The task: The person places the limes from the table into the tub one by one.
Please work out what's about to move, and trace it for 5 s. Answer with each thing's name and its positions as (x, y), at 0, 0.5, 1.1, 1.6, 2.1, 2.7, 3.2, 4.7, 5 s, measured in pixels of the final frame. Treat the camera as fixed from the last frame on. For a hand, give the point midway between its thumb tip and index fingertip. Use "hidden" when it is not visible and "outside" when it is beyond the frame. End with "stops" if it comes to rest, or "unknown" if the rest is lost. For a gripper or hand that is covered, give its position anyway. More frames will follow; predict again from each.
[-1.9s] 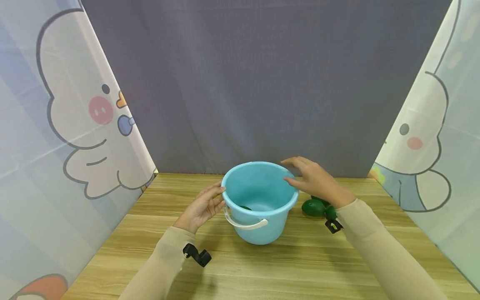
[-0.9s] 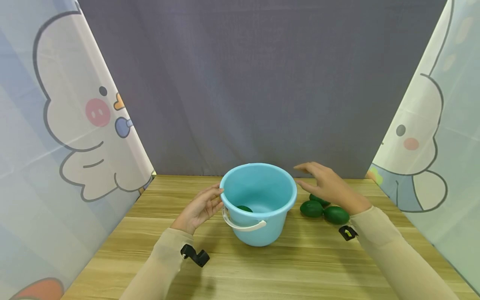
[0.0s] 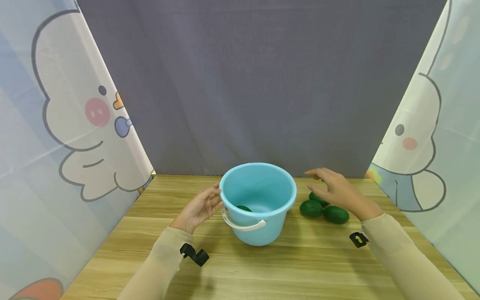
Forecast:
right hand: (310, 184) (318, 190) (325, 197) (330, 203) (333, 208) (335, 214) (333, 216) stops

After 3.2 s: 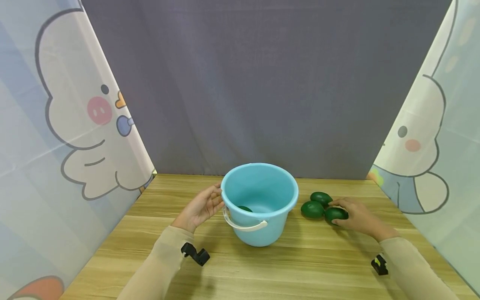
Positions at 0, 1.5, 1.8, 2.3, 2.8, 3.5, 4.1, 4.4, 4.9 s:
green lime: (336, 216) (336, 216) (336, 214) (335, 211) (334, 205) (331, 201) (330, 197) (329, 196) (328, 192)
right hand: (335, 217) (334, 220) (333, 218) (333, 215) (332, 209) (329, 204) (327, 200) (328, 199) (327, 195)

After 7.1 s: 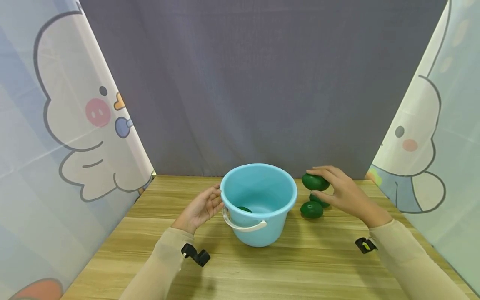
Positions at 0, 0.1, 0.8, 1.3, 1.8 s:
green lime: (316, 182) (315, 181) (310, 178) (305, 177) (300, 175)
right hand: (314, 185) (313, 184) (308, 183) (303, 181) (298, 179)

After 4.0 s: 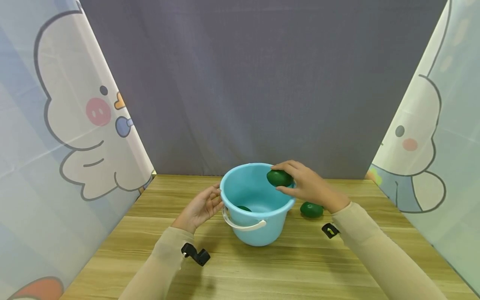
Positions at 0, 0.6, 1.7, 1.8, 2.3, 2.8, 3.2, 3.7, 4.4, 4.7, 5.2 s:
green lime: (280, 178) (257, 207) stops
right hand: (276, 182) (281, 182) (296, 181) (298, 181) (306, 184) (311, 190) (311, 197) (312, 203) (312, 207) stops

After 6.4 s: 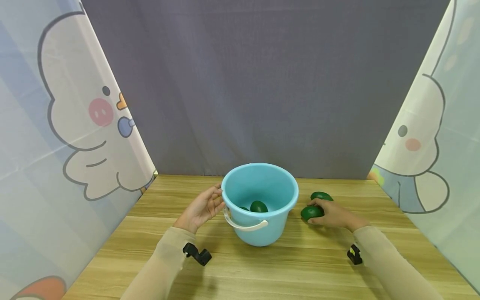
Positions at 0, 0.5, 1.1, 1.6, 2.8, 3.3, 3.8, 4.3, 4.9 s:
green lime: (312, 213) (312, 213) (315, 209) (315, 204) (315, 196) (316, 192) (315, 189) (316, 187) (315, 182)
right hand: (310, 217) (310, 216) (313, 212) (314, 209) (313, 199) (315, 195) (314, 192) (315, 190) (314, 185)

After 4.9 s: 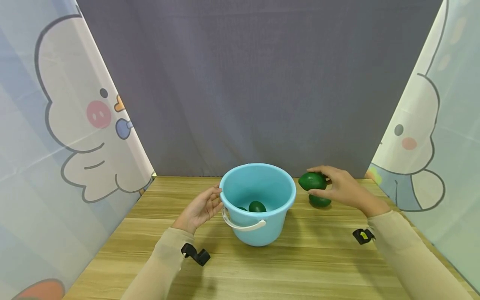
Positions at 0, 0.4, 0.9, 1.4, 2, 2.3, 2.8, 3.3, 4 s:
green lime: (312, 182) (311, 180) (308, 176) (303, 175) (295, 176) (291, 176) (283, 176) (279, 178) (271, 205)
right hand: (312, 185) (311, 183) (309, 179) (303, 178) (294, 180) (290, 180) (282, 180) (276, 182) (271, 180)

